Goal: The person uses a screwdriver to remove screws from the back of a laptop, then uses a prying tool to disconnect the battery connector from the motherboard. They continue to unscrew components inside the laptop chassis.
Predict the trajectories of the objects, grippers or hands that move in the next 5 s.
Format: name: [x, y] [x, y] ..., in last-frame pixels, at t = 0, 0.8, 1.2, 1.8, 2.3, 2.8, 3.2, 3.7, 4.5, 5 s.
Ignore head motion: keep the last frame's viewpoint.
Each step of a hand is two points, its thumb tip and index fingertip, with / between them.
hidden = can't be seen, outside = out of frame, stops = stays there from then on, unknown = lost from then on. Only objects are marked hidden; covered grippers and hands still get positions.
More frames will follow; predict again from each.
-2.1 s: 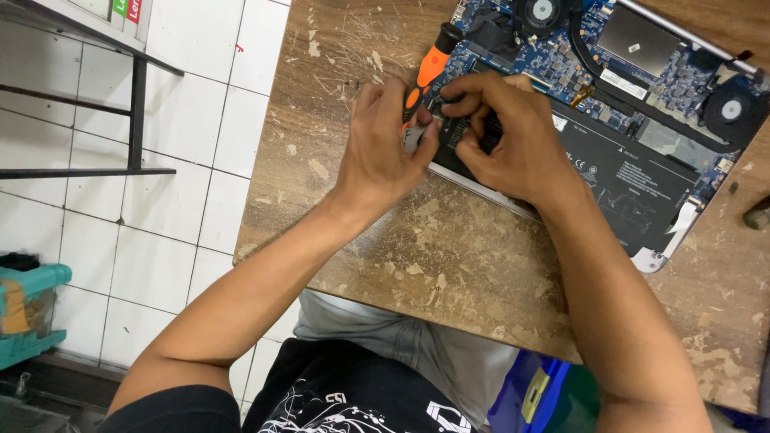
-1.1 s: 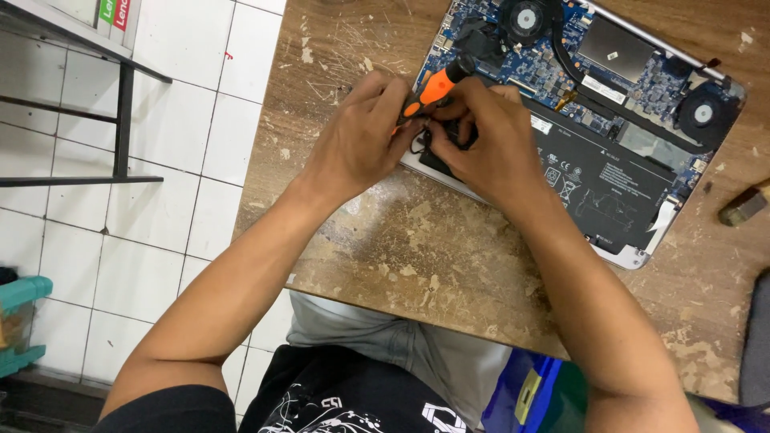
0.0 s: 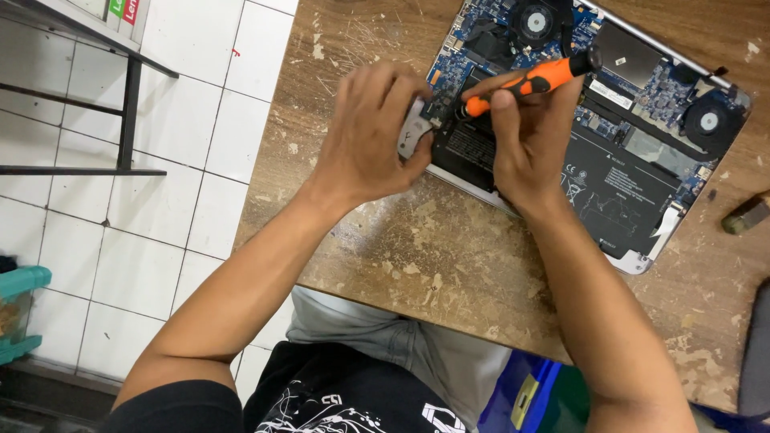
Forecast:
orange and black screwdriver: [525, 85] [487, 109] [483, 113] [514, 94] [522, 96] [536, 106] [643, 104] [669, 257] [626, 301] [617, 301]
left hand: [434, 139]/[426, 98] [435, 134]/[426, 133] [435, 131]/[426, 126] [413, 115]/[416, 104] [409, 142]/[419, 148] [354, 56]/[351, 44] [358, 44]/[346, 51] [378, 113]/[379, 121] [548, 264]/[549, 237] [540, 262]/[543, 244]
right hand: [499, 96]/[522, 73] [446, 114]/[457, 109] [443, 115]/[460, 112] [462, 103]/[474, 95] [477, 112]/[489, 98] [488, 120]/[503, 101] [589, 101]/[630, 77] [623, 238]/[729, 229] [614, 295]/[632, 291] [598, 297]/[626, 292]

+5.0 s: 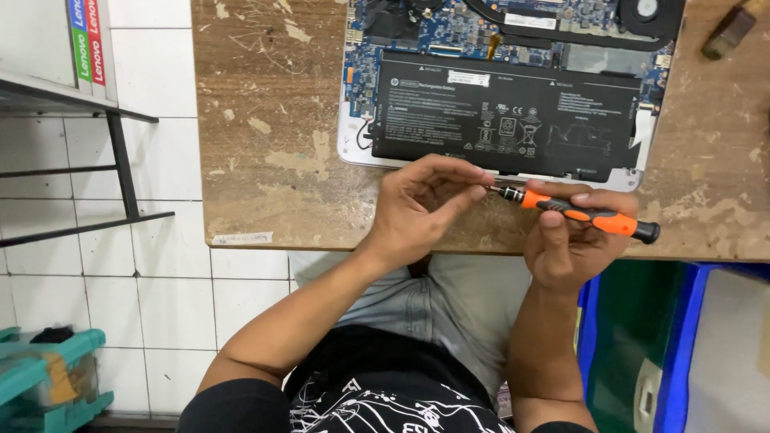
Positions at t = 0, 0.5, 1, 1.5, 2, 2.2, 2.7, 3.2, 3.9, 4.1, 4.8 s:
orange and black screwdriver: [575, 213] [483, 154] [371, 103] [350, 111] [373, 105] [360, 99] [472, 53] [524, 118] [466, 148] [459, 152] [453, 151]
left hand: [485, 194]/[482, 176] [369, 186]/[349, 143] [385, 189]/[364, 134] [383, 187]/[362, 134] [381, 187]/[364, 134] [383, 188]/[363, 135] [384, 188]/[366, 135] [430, 216]/[421, 153] [437, 211]/[421, 144] stops
right hand: [553, 214]/[584, 203] [463, 152]/[540, 117] [369, 117]/[360, 65] [360, 127]/[336, 85] [357, 132]/[365, 75] [356, 118]/[339, 67] [456, 57]/outside [498, 124]/[563, 87] [456, 167]/[492, 136] [462, 172]/[467, 142] [452, 172]/[464, 134]

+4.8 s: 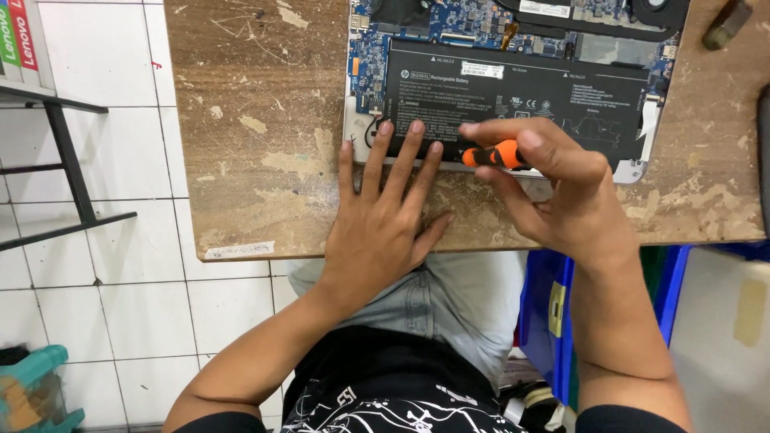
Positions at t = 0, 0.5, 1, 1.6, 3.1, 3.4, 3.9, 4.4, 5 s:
orange and black screwdriver: [496, 155] [485, 160] [492, 155] [557, 170] [661, 219] [665, 215] [661, 214] [642, 215] [629, 204]
left hand: [455, 216]/[440, 143] [456, 216]/[442, 144] [454, 216]/[443, 145] [287, 66]/[262, 33] [533, 185]/[538, 177] [534, 184]/[530, 181] [526, 192]/[526, 180] [516, 191]/[508, 177] [535, 189]/[529, 167]
right hand: [483, 174]/[526, 142] [477, 176]/[503, 149] [476, 174]/[512, 132] [526, 164]/[622, 156] [650, 218]/[736, 227] [642, 214]/[745, 227] [635, 213]/[745, 223] [607, 218]/[740, 223] [596, 205]/[735, 211]

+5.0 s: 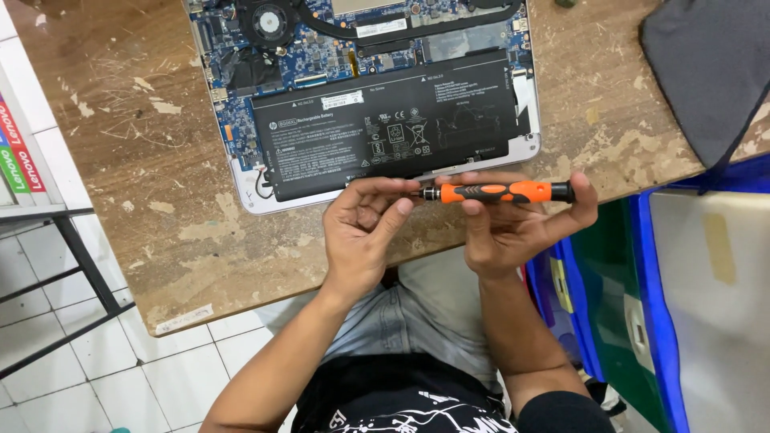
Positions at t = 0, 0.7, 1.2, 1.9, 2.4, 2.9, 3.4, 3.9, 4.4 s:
orange and black screwdriver: [494, 192] [711, 18] outside outside [594, 6] [575, 8] [567, 25] [580, 24] [576, 8]
left hand: [408, 200]/[399, 181] [474, 213]/[480, 155] [520, 165]/[526, 103] [514, 162]/[516, 85] [518, 163]/[516, 88] stops
right hand: [468, 200]/[587, 175] [690, 24]/outside outside [581, 29]/outside [569, 37]/outside [560, 46]/outside [551, 59]/outside [541, 54]/outside [544, 54]/outside

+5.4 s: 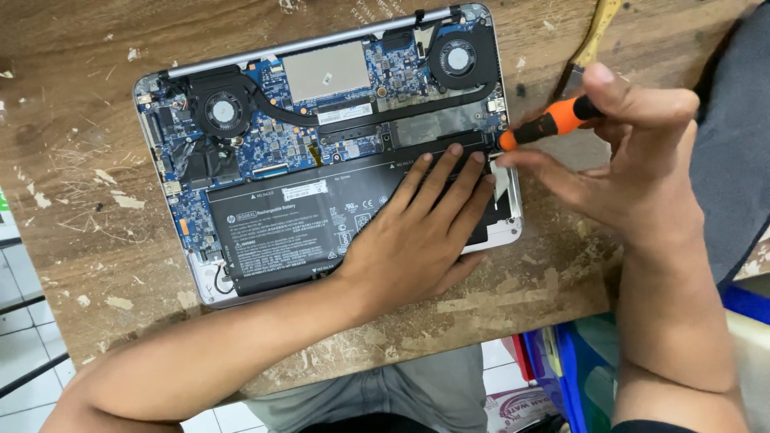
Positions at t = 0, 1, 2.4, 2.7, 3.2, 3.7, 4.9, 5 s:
orange and black screwdriver: [545, 124] [548, 127] [578, 118] [578, 120] [557, 119] [539, 121] [261, 181] [146, 198]
left hand: [491, 259]/[490, 179] [493, 262]/[491, 180] [490, 260]/[492, 182] [486, 262]/[494, 189] [487, 261]/[488, 187] [486, 263]/[494, 189] [475, 243]/[478, 222] [485, 229]/[500, 203]
right hand: [512, 163]/[599, 83] [513, 150]/[594, 89] [550, 136]/[638, 96] [541, 143]/[637, 72] [535, 134]/[594, 73] [516, 144]/[558, 86] [272, 182]/[258, 172] [169, 204]/[135, 187]

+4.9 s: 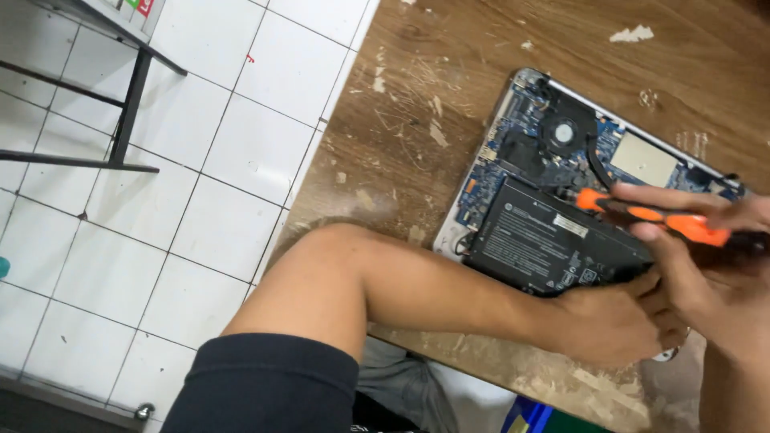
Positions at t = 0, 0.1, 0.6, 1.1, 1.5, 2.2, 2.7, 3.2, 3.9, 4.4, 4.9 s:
orange and black screwdriver: [656, 218] [582, 172] [477, 114] [581, 121] [714, 222] [729, 229] [740, 240] [730, 239] [756, 243] [761, 245] [767, 248]
left hand: [653, 341]/[665, 328] [660, 335]/[692, 326] [652, 324]/[687, 325] [654, 336]/[684, 323] [650, 371]/[647, 382] [653, 249]/[676, 248] [631, 264]/[647, 234] [622, 260]/[626, 248] [617, 256]/[636, 229] [627, 254]/[641, 240] [635, 259]/[629, 249]
right hand: [643, 219]/[704, 222] [578, 184]/[629, 173] [476, 128]/[495, 98] [580, 123]/[636, 98] [713, 216]/[769, 197] [731, 212]/outside [751, 223]/outside [743, 221]/outside [766, 224]/outside outside outside

